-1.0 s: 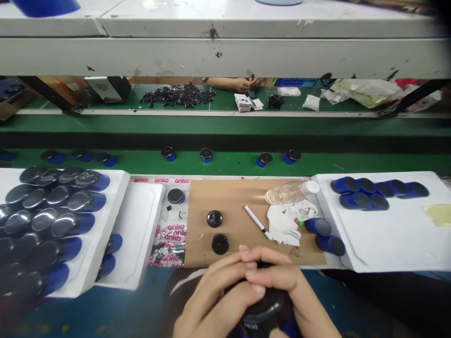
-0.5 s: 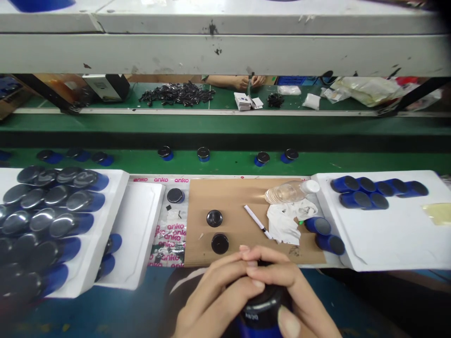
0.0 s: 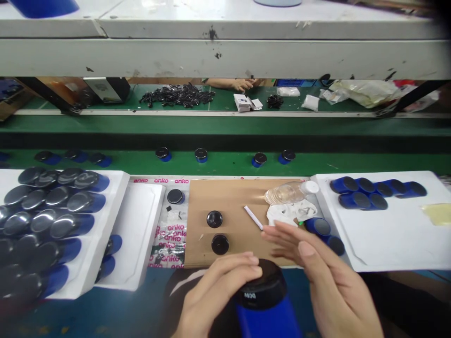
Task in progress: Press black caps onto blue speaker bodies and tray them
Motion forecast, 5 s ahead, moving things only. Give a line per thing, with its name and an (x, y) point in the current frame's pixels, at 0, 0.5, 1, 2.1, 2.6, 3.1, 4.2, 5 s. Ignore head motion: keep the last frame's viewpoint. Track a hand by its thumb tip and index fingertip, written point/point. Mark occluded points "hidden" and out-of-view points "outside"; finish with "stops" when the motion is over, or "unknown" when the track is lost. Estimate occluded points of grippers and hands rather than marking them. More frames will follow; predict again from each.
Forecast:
left hand: outside/(261, 276) (239, 288)/(251, 255) (248, 302)/(256, 252) (245, 292)/(256, 267) (270, 306)/(256, 251) (250, 290)/(252, 250) (237, 289)/(232, 247) (255, 278)/(234, 231)
right hand: (298, 242)/(273, 235) (267, 249)/(237, 241) (267, 250)/(243, 229) (289, 283)/(287, 279) (262, 258)/(248, 223) (279, 289)/(255, 235) (249, 274)/(239, 246) (258, 268)/(245, 212)

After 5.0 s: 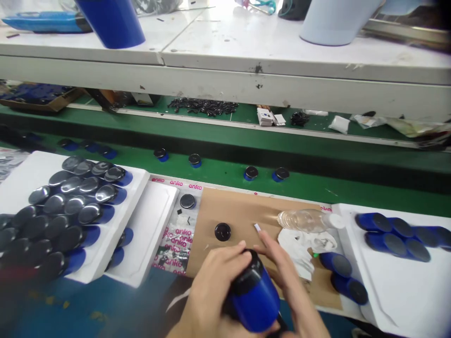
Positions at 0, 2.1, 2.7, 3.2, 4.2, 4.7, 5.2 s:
blue speaker with black cap: (253, 293) (218, 164) stops
blue speaker with black cap: (223, 232) (276, 267) (270, 309) (262, 311) (259, 319) (264, 301) (267, 311)
left hand: (268, 314)/(251, 258) (286, 320)/(268, 239) (249, 318)/(265, 269) (267, 330)/(269, 277) (243, 314)/(267, 277) (251, 313)/(265, 260) outside/(264, 278)
right hand: (278, 309)/(265, 240) (288, 253)/(258, 235) (299, 314)/(279, 247) unknown

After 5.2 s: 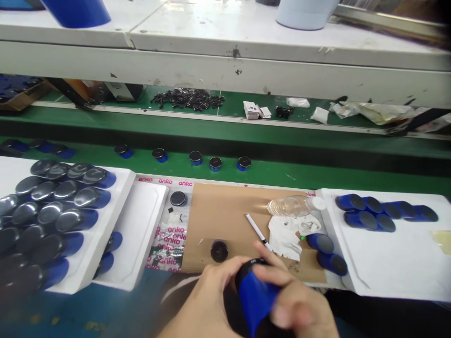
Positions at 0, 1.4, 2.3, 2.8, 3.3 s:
blue speaker with black cap: (256, 292) (260, 293) (283, 279) (317, 207) (312, 209)
left hand: outside/(255, 263) (248, 290)/(258, 247) (241, 253)/(238, 239) (228, 240)/(225, 234) (229, 247)/(226, 234)
right hand: (305, 300)/(285, 310) (243, 327)/(249, 265) (261, 281)/(273, 254) (309, 203)/(316, 199) (307, 233)/(308, 228)

